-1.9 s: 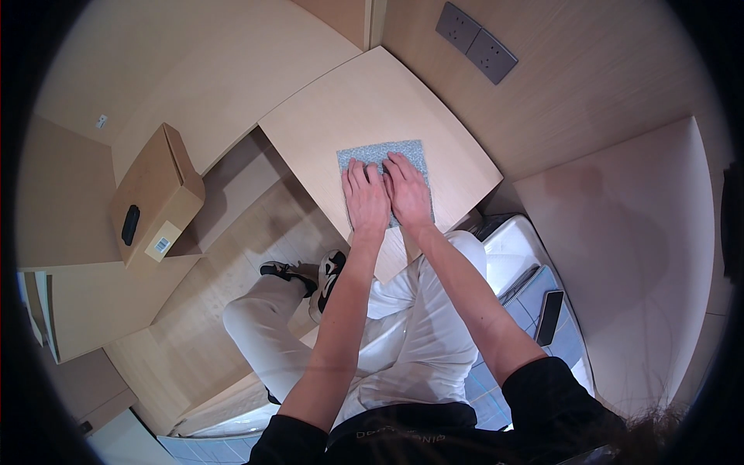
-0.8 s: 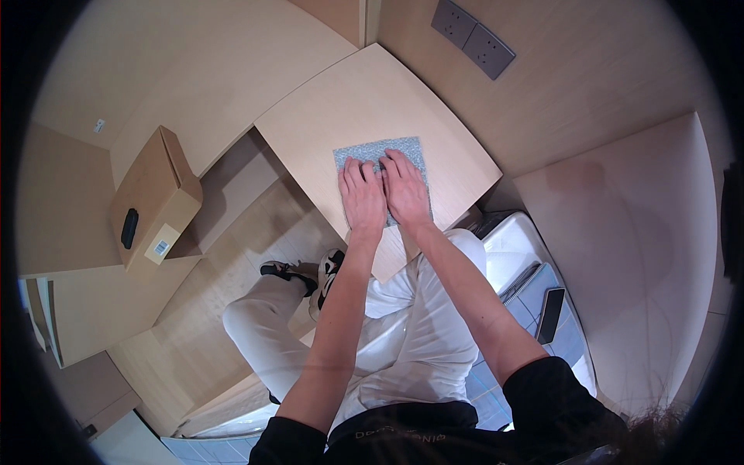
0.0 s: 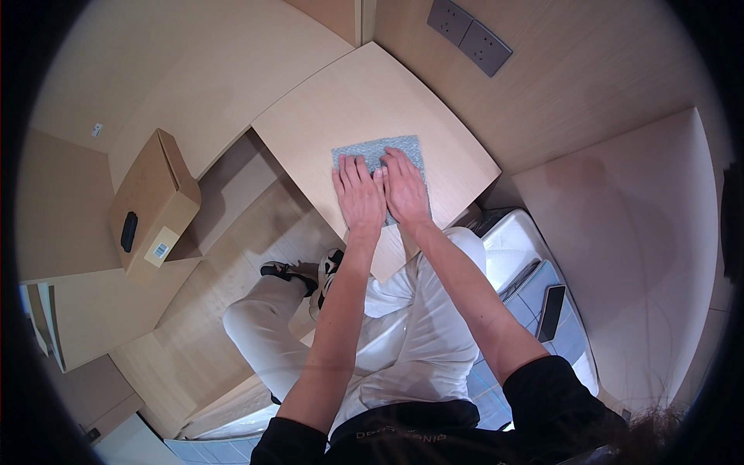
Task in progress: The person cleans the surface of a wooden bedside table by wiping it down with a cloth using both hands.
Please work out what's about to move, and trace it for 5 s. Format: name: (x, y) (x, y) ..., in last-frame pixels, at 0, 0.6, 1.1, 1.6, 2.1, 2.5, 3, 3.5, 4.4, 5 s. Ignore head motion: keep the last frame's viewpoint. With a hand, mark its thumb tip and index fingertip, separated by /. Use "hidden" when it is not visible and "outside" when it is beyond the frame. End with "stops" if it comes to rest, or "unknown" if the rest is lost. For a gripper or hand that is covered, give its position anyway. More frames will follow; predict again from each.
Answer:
blue-gray square cloth: (381, 181) (381, 181) (381, 178) (379, 164) (372, 129) (368, 114) (368, 130) (363, 186) (359, 183) (355, 168)
left hand: (378, 171)/(359, 155) (378, 170)/(363, 147) (378, 167)/(362, 145) (375, 151)/(359, 130) (369, 116)/(353, 99) (365, 101)/(355, 83) (365, 119)/(352, 99) (361, 175)/(347, 151) (355, 171)/(340, 147) (352, 157)/(336, 135)
right hand: (383, 173)/(384, 158) (381, 168)/(392, 144) unknown

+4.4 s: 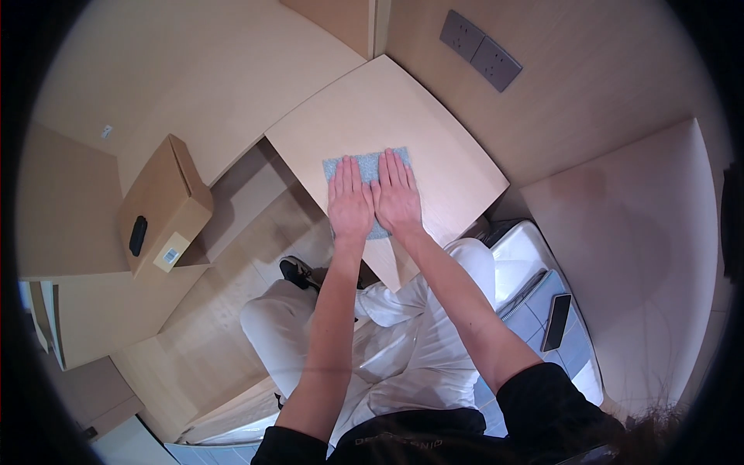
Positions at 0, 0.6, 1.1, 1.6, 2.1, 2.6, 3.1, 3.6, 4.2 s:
blue-gray square cloth: (371, 194) (368, 180) (365, 175) (365, 170) (364, 169) (364, 169) (365, 168) (362, 163) (360, 157)
left hand: (367, 183)/(352, 158) (365, 169)/(349, 147) (364, 163)/(346, 142) (364, 159)/(346, 138) unknown

